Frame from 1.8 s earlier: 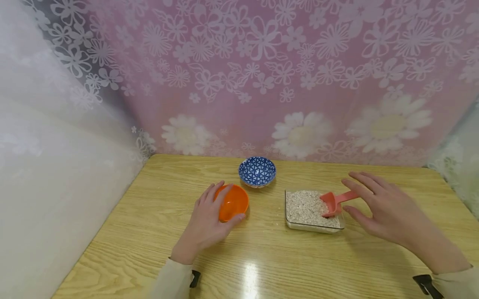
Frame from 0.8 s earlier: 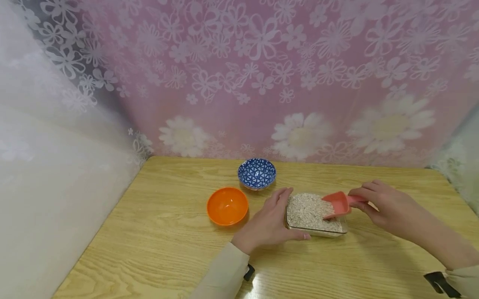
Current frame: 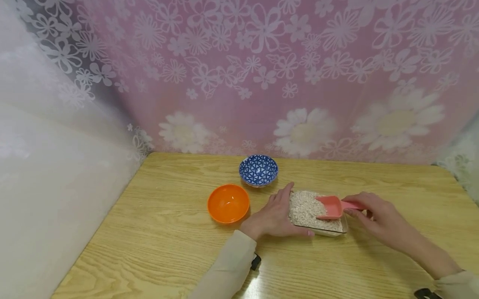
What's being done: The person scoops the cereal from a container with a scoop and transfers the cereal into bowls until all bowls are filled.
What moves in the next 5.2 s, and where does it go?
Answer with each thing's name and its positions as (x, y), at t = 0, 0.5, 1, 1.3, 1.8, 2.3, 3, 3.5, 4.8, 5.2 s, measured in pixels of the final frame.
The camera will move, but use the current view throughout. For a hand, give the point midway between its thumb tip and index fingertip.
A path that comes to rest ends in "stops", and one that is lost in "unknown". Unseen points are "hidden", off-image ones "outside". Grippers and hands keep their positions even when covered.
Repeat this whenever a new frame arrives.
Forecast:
pink plastic scoop: (338, 207) (330, 209) (337, 209) (340, 206) (343, 202) (344, 202) (336, 196) (319, 191) (268, 192) (259, 195)
left hand: (308, 205) (308, 206) (308, 206) (309, 205) (279, 186) (232, 200) (237, 202) stops
right hand: (347, 208) (339, 210) (349, 209) (352, 207) (355, 205) (356, 205) (348, 198) (332, 192) (281, 194) (270, 196)

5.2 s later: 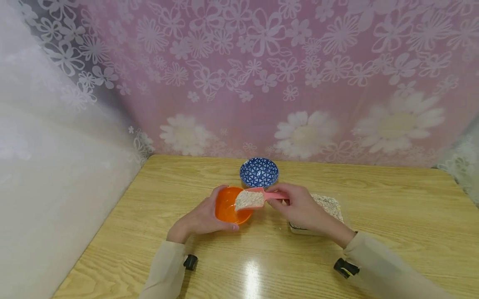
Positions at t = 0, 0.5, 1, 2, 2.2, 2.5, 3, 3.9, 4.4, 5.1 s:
pink plastic scoop: (260, 198) (252, 199) (248, 196) (248, 196) (252, 196) (257, 196) (270, 195) (319, 196) (322, 205) (340, 207)
left hand: (240, 204) (239, 205) (238, 205) (238, 205) (239, 205) (238, 205) (241, 202) (274, 199) (298, 208) (303, 208)
right hand: (271, 198) (262, 198) (259, 194) (260, 193) (264, 195) (270, 198) (284, 196) (335, 199) (338, 205) (355, 206)

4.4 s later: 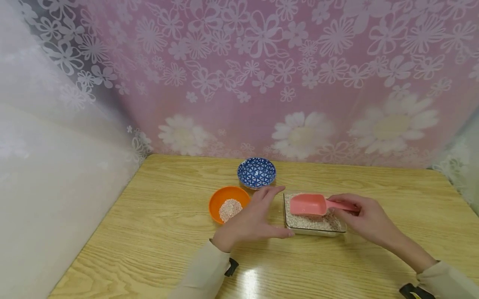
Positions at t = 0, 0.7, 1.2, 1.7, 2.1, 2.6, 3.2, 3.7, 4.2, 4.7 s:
pink plastic scoop: (318, 205) (336, 207) (347, 203) (339, 205) (337, 207) (332, 211) (327, 212) (329, 211) (325, 211) (332, 209)
left hand: (295, 208) (300, 208) (305, 207) stops
right hand: (334, 205) (350, 206) (360, 201) (347, 202) (346, 205) (341, 211) (335, 214) (337, 213) (334, 213) (346, 210)

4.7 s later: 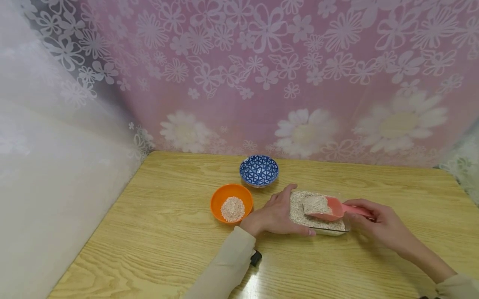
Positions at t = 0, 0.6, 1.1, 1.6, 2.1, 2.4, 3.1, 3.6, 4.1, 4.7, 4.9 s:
pink plastic scoop: (335, 208) (340, 203) (343, 202) (342, 201) (340, 199) (337, 198) (323, 191) (306, 190) (283, 193) (251, 198) (248, 197)
right hand: (350, 209) (352, 205) (353, 205) (353, 204) (352, 202) (349, 201) (337, 192) (321, 191) (298, 195) (264, 198) (261, 195)

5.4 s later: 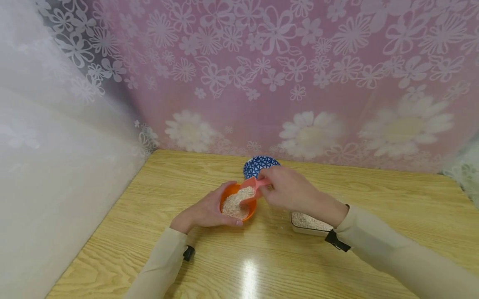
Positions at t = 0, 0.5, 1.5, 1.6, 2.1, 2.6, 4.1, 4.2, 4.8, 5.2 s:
pink plastic scoop: (251, 189) (252, 191) (263, 194) (264, 193) (276, 193) (296, 193) (328, 211) (333, 211) (349, 209) (350, 208)
left hand: (245, 201) (245, 200) (245, 201) (245, 201) (244, 200) (251, 196) (301, 208) (304, 209) (310, 209) (310, 207)
right hand: (264, 188) (264, 189) (277, 194) (278, 194) (291, 197) (313, 196) (342, 211) (347, 212) (365, 210) (365, 209)

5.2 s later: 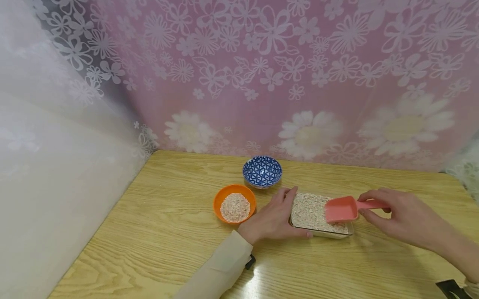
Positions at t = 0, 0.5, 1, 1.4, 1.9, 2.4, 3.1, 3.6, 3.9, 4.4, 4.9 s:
pink plastic scoop: (350, 208) (353, 205) (350, 210) (343, 211) (339, 215) (332, 214) (333, 214) (339, 213) (344, 210) (351, 204) (349, 203)
left hand: (310, 208) (310, 209) (311, 208) (311, 209) (312, 209) (312, 209) (312, 209) (312, 209) (312, 209) (312, 207) (298, 191)
right hand: (365, 209) (366, 205) (357, 206) (351, 210) (348, 217) (338, 217) (342, 216) (350, 214) (358, 211) (365, 206) (363, 206)

